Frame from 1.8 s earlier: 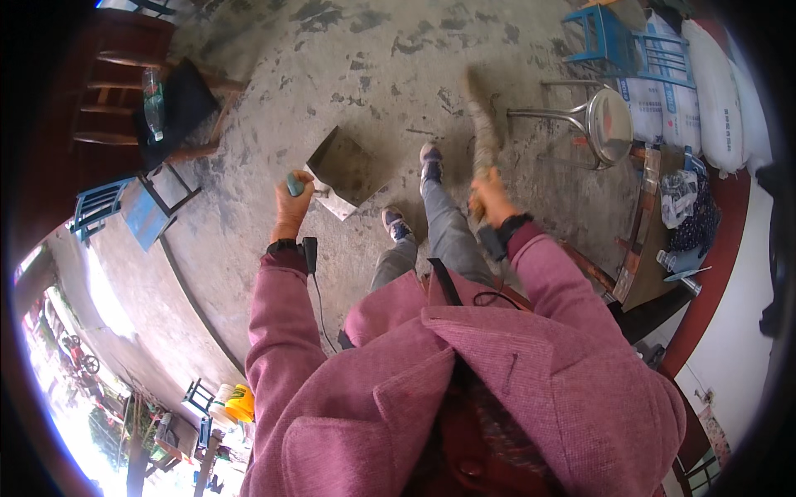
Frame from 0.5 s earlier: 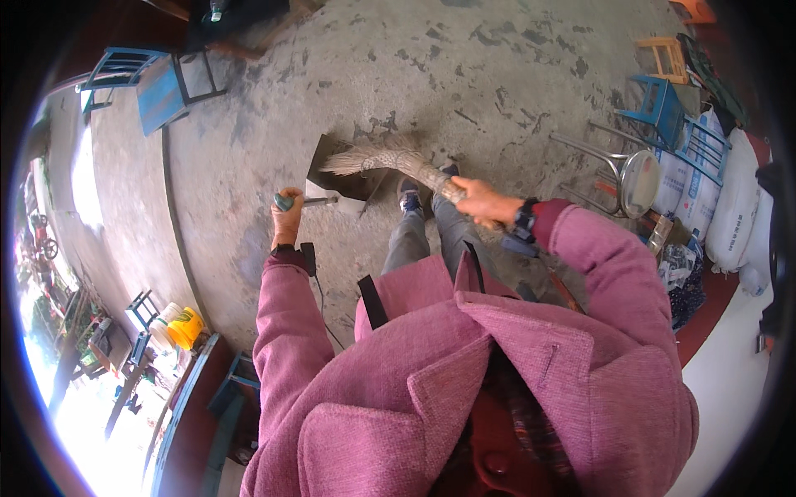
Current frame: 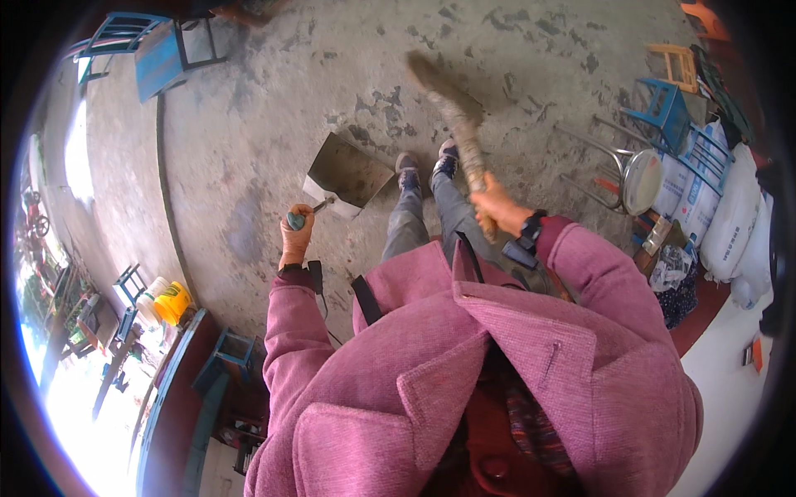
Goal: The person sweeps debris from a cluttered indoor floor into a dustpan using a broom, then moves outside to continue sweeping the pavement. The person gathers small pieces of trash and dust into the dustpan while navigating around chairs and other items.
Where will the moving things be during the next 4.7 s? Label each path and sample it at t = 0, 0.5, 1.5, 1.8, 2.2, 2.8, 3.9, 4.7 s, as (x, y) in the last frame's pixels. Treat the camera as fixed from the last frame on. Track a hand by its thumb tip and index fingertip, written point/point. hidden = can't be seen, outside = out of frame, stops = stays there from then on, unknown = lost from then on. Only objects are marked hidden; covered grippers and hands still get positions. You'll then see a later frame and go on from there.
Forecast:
straw broom: (459, 124) (424, 135) (649, 79) (637, 9) outside (671, 22) outside hidden
long-handled metal dustpan: (345, 176) (356, 180) outside outside outside outside outside outside
left hand: (310, 213)/(309, 210) (310, 194)/(309, 192) outside outside outside outside outside outside
right hand: (474, 196)/(476, 180) (486, 171)/(483, 172) (638, 75)/(640, 81) outside outside (664, 20)/(661, 21) outside unknown

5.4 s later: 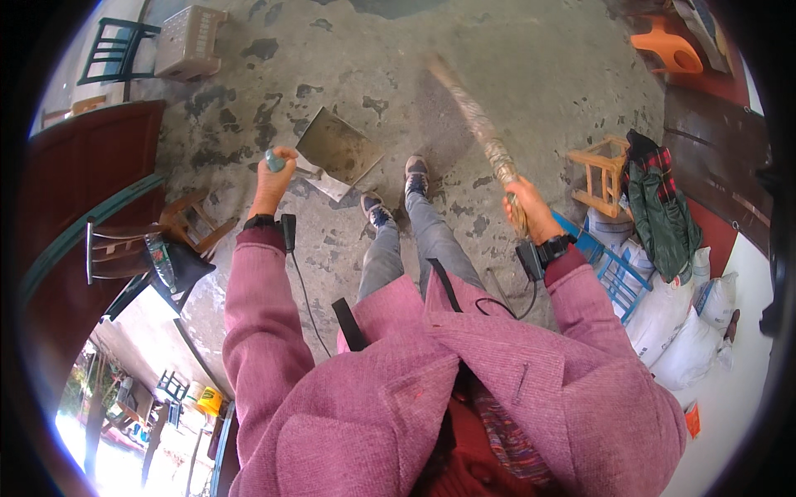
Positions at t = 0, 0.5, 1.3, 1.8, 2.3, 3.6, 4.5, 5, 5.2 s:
straw broom: (479, 127) (393, 174) (345, 166) (385, 157) (308, 232) (209, 38) (123, 124) (172, 129) (174, 111)
long-handled metal dustpan: (336, 154) (327, 170) (293, 204) (292, 229) (288, 253) (204, 170) (185, 183) (192, 190) (195, 193)
left hand: (292, 162)/(293, 157) (297, 159)/(300, 153) (256, 222)/(255, 217) (272, 263)/(271, 260) (269, 274)/(267, 272) (191, 218)/(189, 217) (187, 221)/(185, 221) (195, 231)/(194, 231) (198, 231)/(197, 231)
right hand: (507, 185)/(504, 178) (452, 233)/(450, 217) (395, 227)/(397, 199) (428, 212)/(429, 199) (370, 246)/(367, 236) (231, 39)/(238, 36) (139, 115)/(144, 112) (195, 94)/(191, 99) (192, 73)/(198, 71)

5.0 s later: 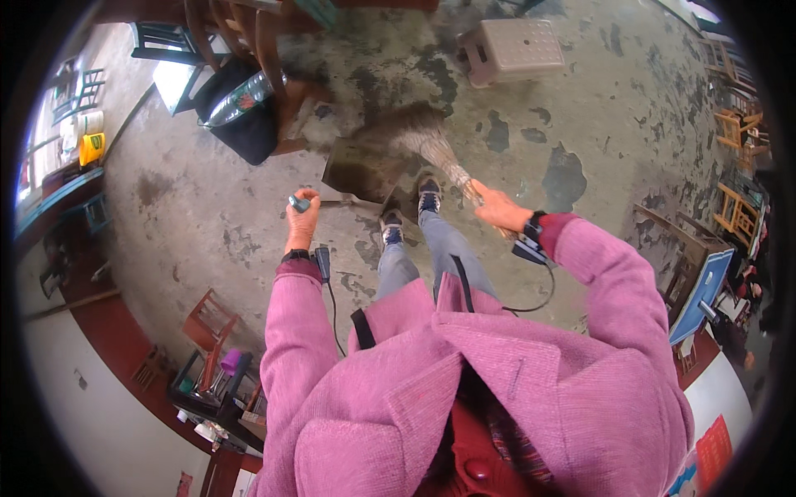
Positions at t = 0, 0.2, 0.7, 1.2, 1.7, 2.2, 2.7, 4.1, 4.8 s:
straw broom: (435, 149) (462, 170) (448, 204) (455, 261) (564, 314) (568, 332) (636, 264) (639, 313) (660, 277)
long-handled metal dustpan: (359, 174) (358, 180) (351, 217) (373, 218) (427, 214) (550, 196) (605, 186) (608, 190) (615, 183)
left hand: (316, 197)/(315, 194) (318, 200)/(317, 198) (313, 220)/(313, 218) (315, 214)/(314, 214) (388, 186)/(387, 185) (527, 160)/(525, 156) (607, 149)/(606, 144) (615, 163)/(613, 158) (614, 162)/(613, 156)
right hand: (481, 206)/(473, 184) (509, 234)/(506, 211) (436, 260)/(443, 252) (469, 317)/(468, 311) (538, 344)/(532, 342) (560, 320)/(556, 322) (619, 286)/(615, 287) (633, 311)/(630, 311) (649, 300)/(644, 300)

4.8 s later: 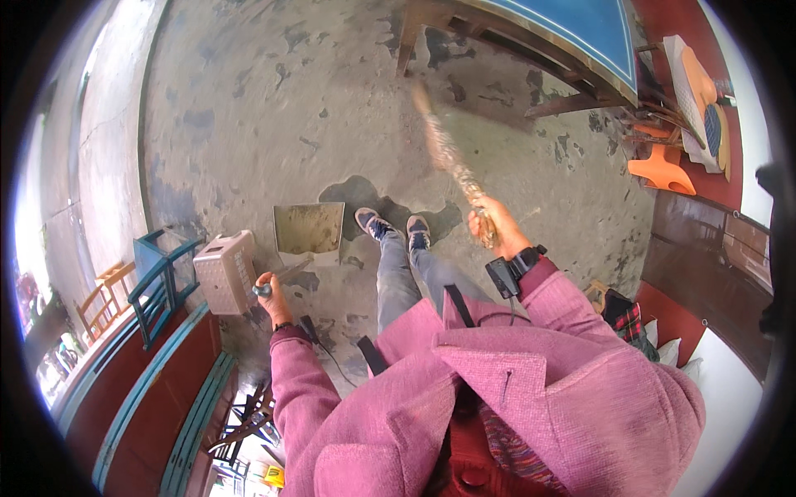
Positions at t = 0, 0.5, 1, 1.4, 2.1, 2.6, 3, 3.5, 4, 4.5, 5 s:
straw broom: (445, 152) (346, 142) (345, 98) (290, 105) (291, 193) (240, 115) (208, 192) (205, 102) (319, 29) (206, 46) outside
long-handled metal dustpan: (308, 232) (294, 231) (280, 238) (275, 242) (260, 290) (280, 279) (257, 256) (219, 216) (195, 160) (187, 127) (196, 93)
left hand: (273, 277)/(269, 274) (269, 279)/(265, 277) (268, 285)/(264, 282) (255, 310)/(253, 308) (244, 434)/(240, 434) (258, 392)/(257, 392) (247, 354)/(246, 354) (204, 286)/(203, 285) (162, 230)/(162, 229) (151, 170)/(150, 170) (150, 139)/(148, 139)
right hand: (478, 200)/(476, 205) (336, 169)/(337, 176) (340, 117)/(342, 121) (330, 123)/(335, 129) (317, 158)/(325, 162) (276, 115)/(277, 115) (218, 163)/(225, 165) (247, 85)/(252, 89) (308, 55)/(310, 59) (228, 51)/(228, 58) outside

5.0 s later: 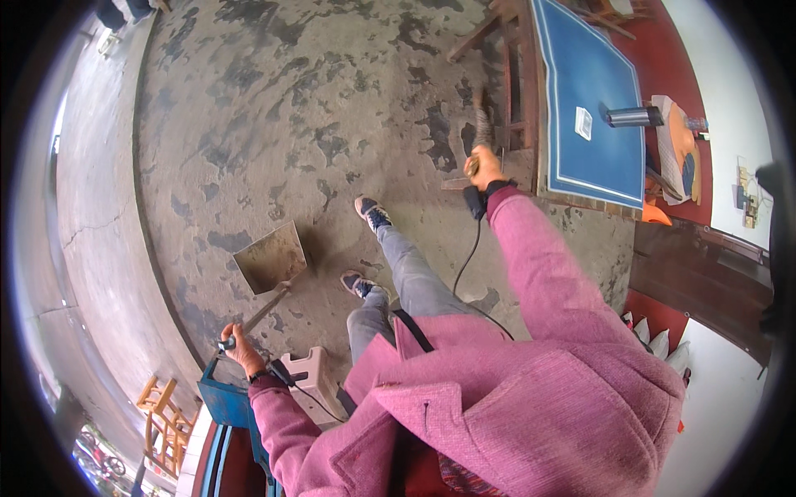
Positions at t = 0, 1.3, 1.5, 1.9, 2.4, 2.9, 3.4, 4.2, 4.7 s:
straw broom: (481, 128) (340, 92) (305, 123) (365, 101) (272, 210) (285, 207) (290, 266) (274, 287) (323, 64)
long-handled metal dustpan: (271, 260) (265, 239) (265, 242) (260, 253) (256, 268) (250, 299) (248, 308) (252, 333) (222, 281)
left hand: (237, 325)/(234, 325) (244, 319)/(237, 319) (244, 317)/(238, 318) (244, 314)/(235, 312) (241, 317)/(237, 313) (235, 326)/(232, 321) (233, 338)/(232, 332) (238, 363)/(239, 365) (221, 350)/(217, 348)
right hand: (477, 147)/(475, 151) (355, 145)/(358, 137) (363, 146)/(359, 147) (400, 124)/(404, 130) (317, 238)/(321, 237) (318, 251)/(317, 238) (359, 295)/(359, 280) (339, 291)/(342, 289) (333, 72)/(344, 78)

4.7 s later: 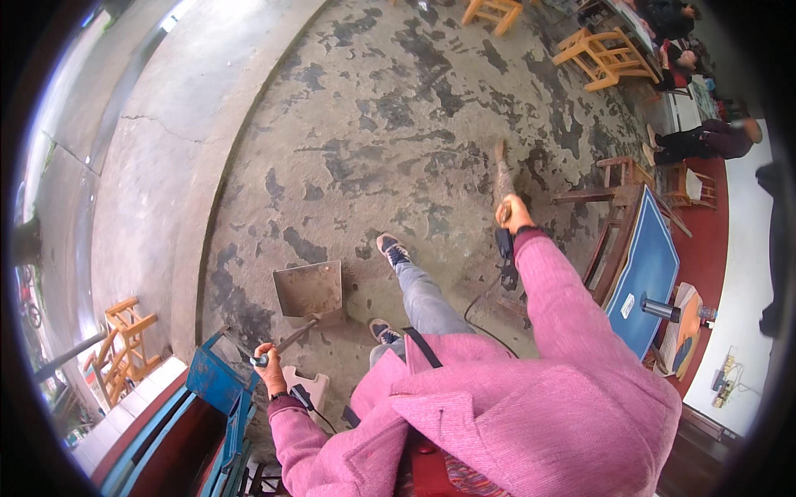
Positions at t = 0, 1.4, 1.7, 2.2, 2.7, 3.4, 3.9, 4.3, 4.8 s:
straw broom: (502, 183) (363, 121) (330, 67) (286, 126) (304, 127) (353, 177) (301, 250) (237, 176) (226, 217)
long-handled metal dustpan: (308, 292) (296, 257) (292, 256) (288, 257) (285, 265) (293, 293) (297, 331) stops
left hand: (273, 349)/(270, 345) (267, 320)/(265, 319) (273, 321)/(270, 320) (271, 319)/(267, 318) (271, 315)/(267, 313) (281, 334)/(278, 330) (298, 369)/(296, 366) (310, 375)/(306, 374) (305, 371)/(302, 371)
right hand: (506, 195)/(511, 205) (414, 135)/(413, 126) (346, 88)/(346, 85) (338, 139)/(330, 129) (335, 161)/(334, 151) (391, 199)/(395, 200) (352, 250)/(352, 249) (251, 197)/(256, 196) (258, 195)/(257, 193)

